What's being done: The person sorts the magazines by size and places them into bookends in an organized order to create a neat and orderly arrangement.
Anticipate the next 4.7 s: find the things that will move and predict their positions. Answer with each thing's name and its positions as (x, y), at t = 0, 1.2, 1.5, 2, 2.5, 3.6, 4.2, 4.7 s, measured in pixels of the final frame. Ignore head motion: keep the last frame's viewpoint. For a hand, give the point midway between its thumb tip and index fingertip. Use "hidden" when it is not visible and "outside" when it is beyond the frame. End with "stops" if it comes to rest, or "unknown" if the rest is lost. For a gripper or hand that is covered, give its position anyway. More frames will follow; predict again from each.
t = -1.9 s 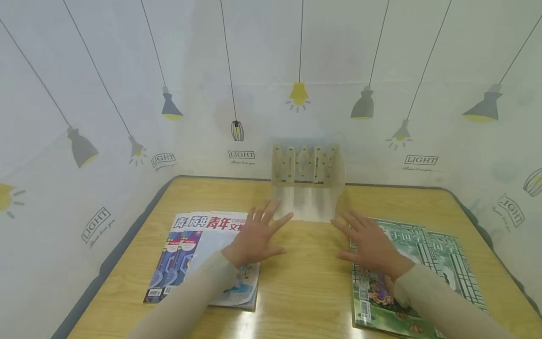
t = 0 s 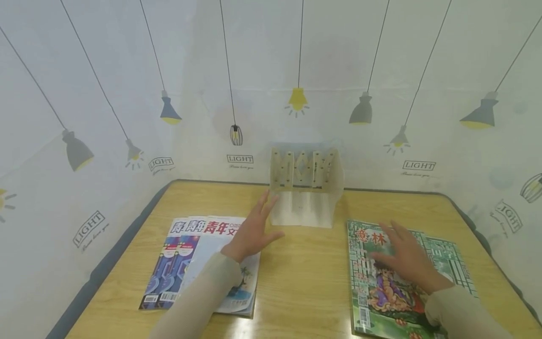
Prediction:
green illustrated magazines: (390, 280) (390, 280) (390, 280) (393, 281) (394, 281) (395, 278) (396, 275) (398, 269)
left hand: (281, 212) (278, 201) (279, 199) (277, 192) (280, 184) (279, 178) stops
right hand: (371, 234) (391, 241) (402, 244) (406, 245) (405, 245) (411, 237) (413, 233) (415, 227)

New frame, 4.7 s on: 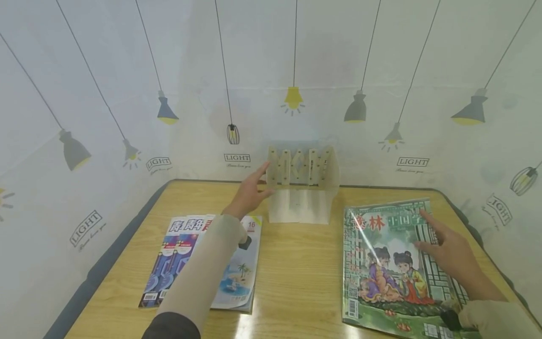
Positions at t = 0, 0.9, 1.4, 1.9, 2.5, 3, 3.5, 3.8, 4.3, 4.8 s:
green illustrated magazines: (392, 262) (388, 248) (382, 235) (373, 223) (365, 212) (357, 204) (350, 198) (347, 194) (344, 192) (345, 189)
right hand: (409, 221) (413, 211) (411, 208) (401, 203) (393, 199) (382, 193) (371, 187) (366, 187) (358, 189) (358, 193)

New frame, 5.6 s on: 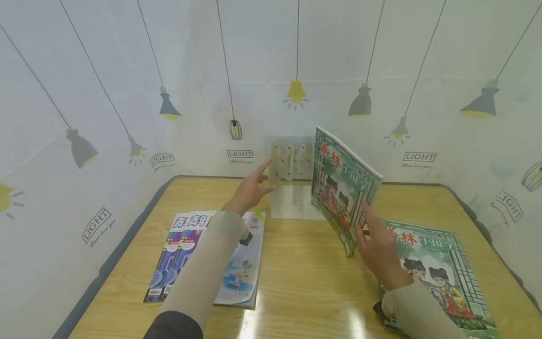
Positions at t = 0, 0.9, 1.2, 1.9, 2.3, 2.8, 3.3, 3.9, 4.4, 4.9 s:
green illustrated magazines: (341, 187) (335, 183) (335, 181) (331, 175) (328, 173) (326, 172) (322, 171) (318, 172) stops
right hand: (357, 211) (344, 208) (342, 206) (333, 198) (329, 195) (324, 196) (317, 196) (312, 199) (315, 206) (324, 216)

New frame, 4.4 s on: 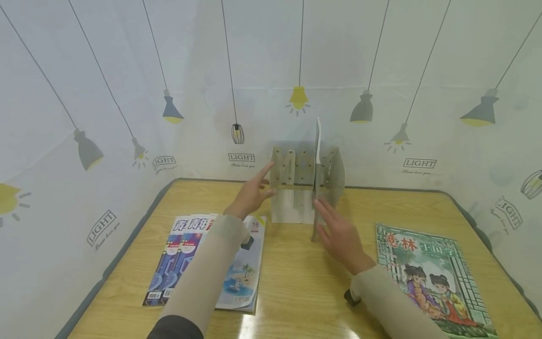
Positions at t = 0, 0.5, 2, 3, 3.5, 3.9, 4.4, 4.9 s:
right hand: (316, 211) (325, 221) (346, 245) (366, 252) (378, 255) (387, 256) (398, 255) (411, 255)

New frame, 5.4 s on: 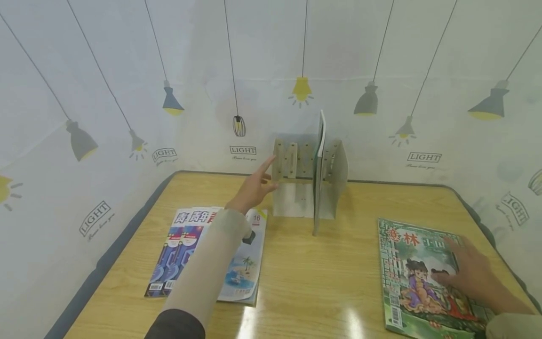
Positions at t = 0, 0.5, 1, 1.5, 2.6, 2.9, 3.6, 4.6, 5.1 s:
green illustrated magazines: (432, 275) (432, 275) (432, 277) (427, 277) (418, 275) (416, 273) (408, 268) (395, 250) (394, 236)
right hand: (430, 250) (438, 249) (440, 249) (441, 252) (434, 245) (434, 242) (425, 237) (419, 223) (419, 218)

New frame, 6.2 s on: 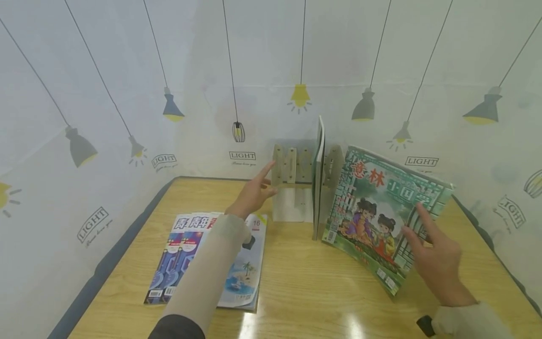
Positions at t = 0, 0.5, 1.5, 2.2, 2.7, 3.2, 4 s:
green illustrated magazines: (383, 215) (377, 207) (367, 203) (367, 202) (360, 197) (349, 189) (338, 178)
right hand: (405, 215) (394, 210) (378, 211) (378, 228) (368, 218) (355, 211) (338, 195)

